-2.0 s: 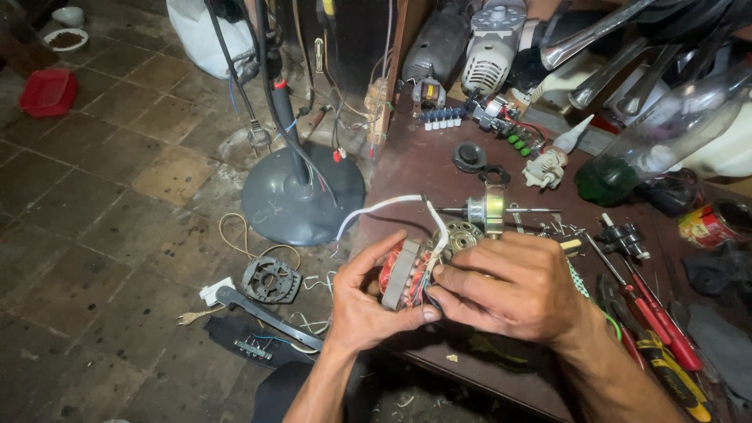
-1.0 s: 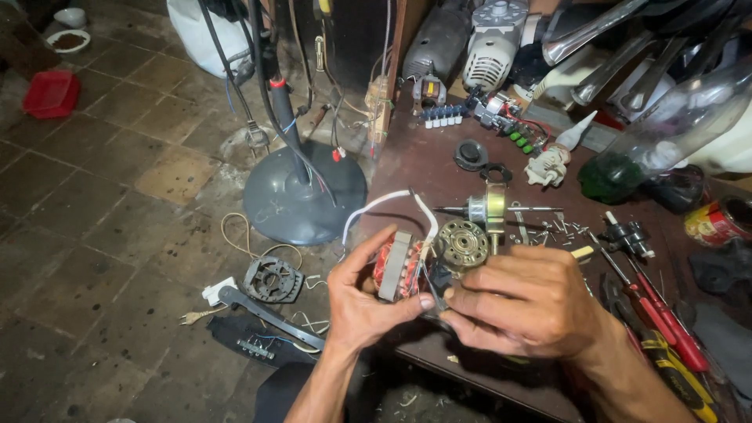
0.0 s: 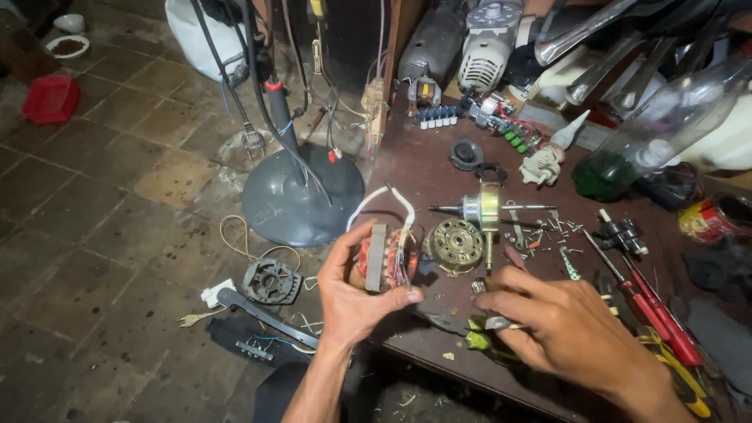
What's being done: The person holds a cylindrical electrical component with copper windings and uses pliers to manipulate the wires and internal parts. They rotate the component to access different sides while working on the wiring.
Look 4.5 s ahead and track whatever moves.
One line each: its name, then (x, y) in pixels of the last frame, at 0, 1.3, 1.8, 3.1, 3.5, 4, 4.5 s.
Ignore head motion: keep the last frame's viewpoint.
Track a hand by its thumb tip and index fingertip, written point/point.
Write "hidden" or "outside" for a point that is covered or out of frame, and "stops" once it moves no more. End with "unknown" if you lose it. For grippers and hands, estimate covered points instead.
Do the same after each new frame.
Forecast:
pale yellow utility knife: (508, 322) (474, 280) (470, 286) (476, 285) (479, 320) (474, 318) hidden
left hand: (417, 295)/(375, 227) (418, 309)/(386, 229) (422, 308)/(381, 229) (417, 305)/(380, 226) (405, 293)/(360, 219) (407, 303)/(368, 226) (371, 304)/(372, 237)
right hand: (497, 325)/(481, 304) (445, 302)/(432, 285) (447, 302)/(428, 280) (449, 298)/(436, 286) (452, 330)/(438, 322) (473, 330)/(464, 306) (457, 326)/(451, 306)

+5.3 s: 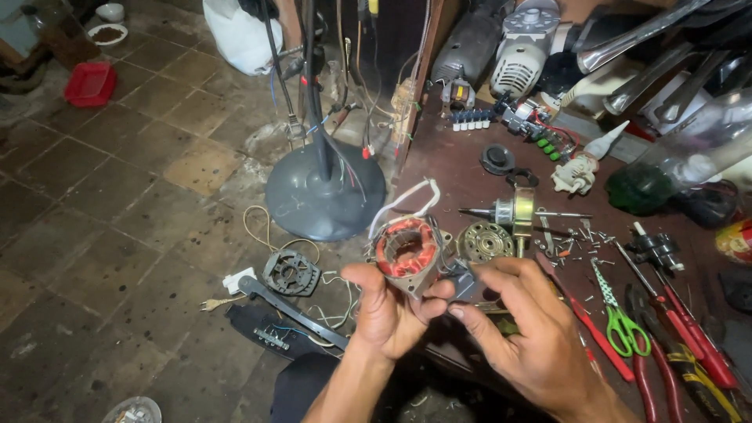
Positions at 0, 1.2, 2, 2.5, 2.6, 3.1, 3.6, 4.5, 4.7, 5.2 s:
motor stator with copper windings and white lead: (407, 251) (454, 265) (460, 262) (457, 262) (456, 262) (458, 262) (462, 259) (446, 245) (444, 241) (437, 240)
pale yellow utility knife: hidden (538, 303) (538, 303) (538, 303) (538, 303) (538, 303) (538, 303) (538, 303) (538, 303) (512, 303)
left hand: (352, 271)/(433, 248) (476, 304)/(441, 258) (485, 301)/(428, 252) (480, 307)/(431, 251) (478, 309)/(430, 251) (477, 309)/(431, 249) (470, 310)/(438, 249) (464, 281)/(426, 216) (459, 271)/(415, 214) (444, 271)/(405, 215)
right hand: (461, 310)/(475, 272) (486, 299)/(492, 265) (505, 306)/(504, 294) (492, 293)/(492, 283) (491, 296)/(492, 283) (488, 297)/(485, 271) (486, 312)/(472, 288) (571, 324)/(568, 312) (585, 340)/(579, 330) (520, 316)/(524, 304)

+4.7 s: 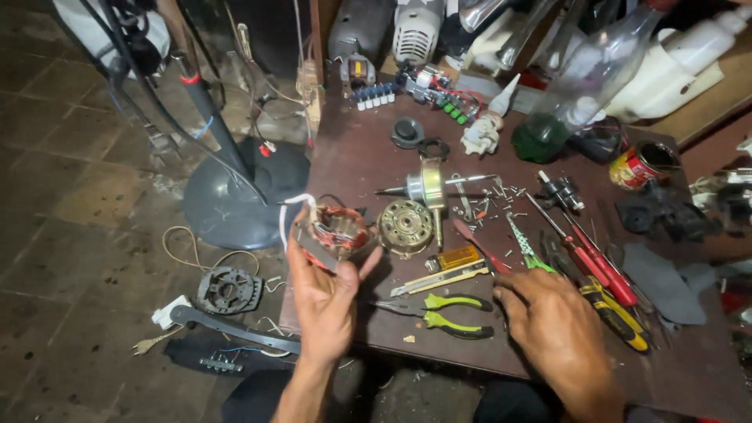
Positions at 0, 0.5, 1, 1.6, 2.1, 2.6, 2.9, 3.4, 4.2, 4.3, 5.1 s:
motor stator with copper windings and white lead: (336, 234) (335, 233) (341, 231) (343, 235) (346, 239) (349, 240) (350, 237) (350, 238) (347, 238) (347, 237) (352, 242)
pale yellow utility knife: (444, 277) (423, 279) (462, 265) (385, 279) (383, 270) (389, 269) (390, 268) (392, 267) (387, 265) (386, 265) (403, 266)
left hand: (352, 264)/(305, 210) (345, 265)/(298, 213) (346, 262)/(307, 209) (357, 275)/(326, 212) (370, 272)/(323, 215) (379, 270)/(326, 214) (377, 269)/(324, 215) (381, 267)/(327, 214) (374, 269)/(323, 216) (373, 270)/(323, 216) (382, 278)/(328, 217)
right hand: (502, 294)/(498, 284) (443, 284)/(446, 271) (478, 278)/(477, 265) (397, 300)/(382, 256) (392, 291)/(381, 249) (398, 291)/(383, 250) (396, 290)/(384, 250) (395, 286)/(384, 249) (389, 285)/(384, 248) (389, 284)/(384, 246) (411, 283)/(399, 256)

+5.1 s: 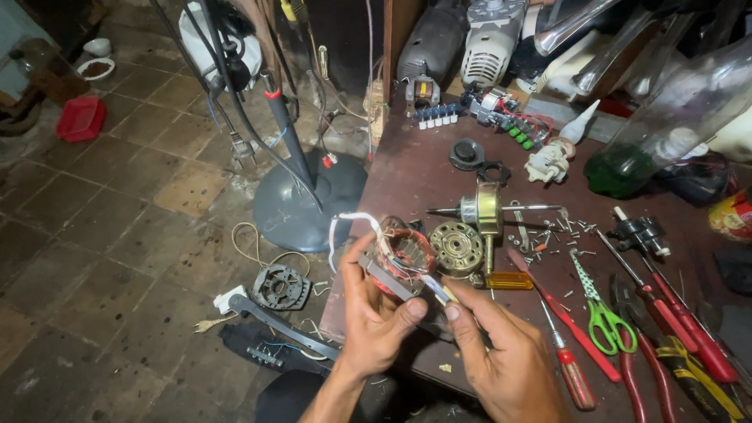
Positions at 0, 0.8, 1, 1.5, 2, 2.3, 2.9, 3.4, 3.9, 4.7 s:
pale yellow utility knife: (445, 295) (444, 298) (443, 298) (442, 298) (442, 298) (443, 299) (442, 303) (440, 307) (448, 305) (479, 305)
right hand: (454, 314)/(445, 284) (453, 316)/(445, 285) (452, 316)/(445, 285) (451, 317)/(443, 284) (449, 315)/(443, 285) (449, 313)/(439, 287) (447, 316)/(435, 288) (443, 320)/(431, 293) (452, 320)/(438, 291) (433, 306)/(436, 284)

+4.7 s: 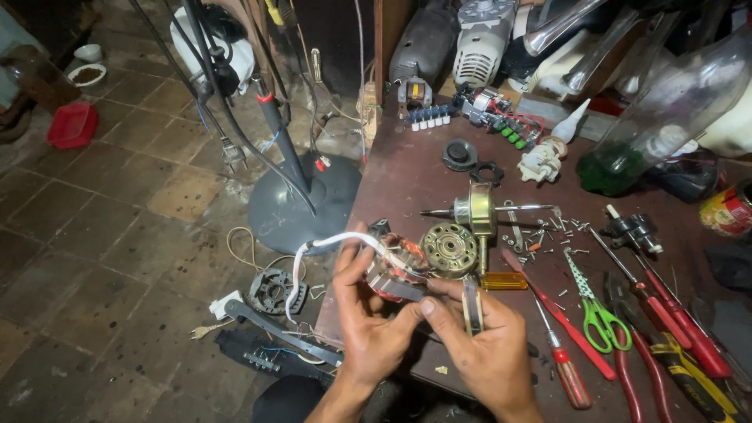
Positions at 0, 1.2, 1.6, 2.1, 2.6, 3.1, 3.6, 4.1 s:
motor stator with copper windings and white lead: (397, 269) (405, 275) (412, 280) (422, 284) stops
pale yellow utility knife: (472, 305) (462, 324) (473, 331) (479, 317) (478, 312) (485, 309) (491, 308) (494, 310)
left hand: (427, 300)/(370, 252) (435, 300)/(378, 253) (439, 301)/(391, 250) (446, 304)/(403, 250) (450, 311)/(410, 251) (451, 315)/(412, 251) (450, 312)/(411, 255) (446, 311)/(411, 255)
right hand: (426, 308)/(429, 286) (430, 295)/(443, 296) (441, 298)/(451, 297) (453, 294)/(451, 277) (466, 301)/(451, 281) (468, 298)/(453, 282) (466, 295)/(458, 289) (456, 300)/(451, 285)

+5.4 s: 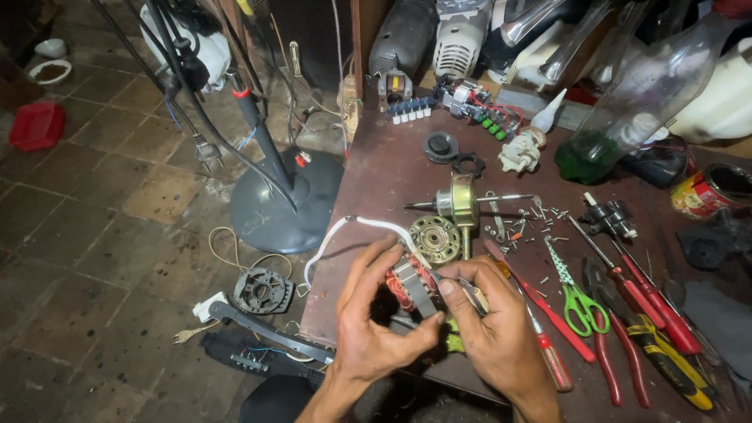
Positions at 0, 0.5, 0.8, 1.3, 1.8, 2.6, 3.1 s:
motor stator with copper windings and white lead: (412, 286) (415, 283) (409, 280) (400, 275) (383, 272) (372, 277) (373, 282)
pale yellow utility knife: (477, 297) (477, 293) (481, 294) (490, 295) (476, 298) (461, 301) (446, 303)
left hand: (437, 313)/(399, 247) (437, 308)/(397, 249) (433, 305)/(394, 249) (427, 309)/(386, 240) (397, 310)/(373, 226) (391, 310)/(366, 237) (402, 311)/(367, 236)
right hand: (447, 284)/(439, 277) (449, 281)/(441, 273) (448, 283)/(442, 277) (443, 292)/(432, 277) (432, 295)/(421, 278) (434, 309)/(436, 287) (436, 313)/(444, 292)

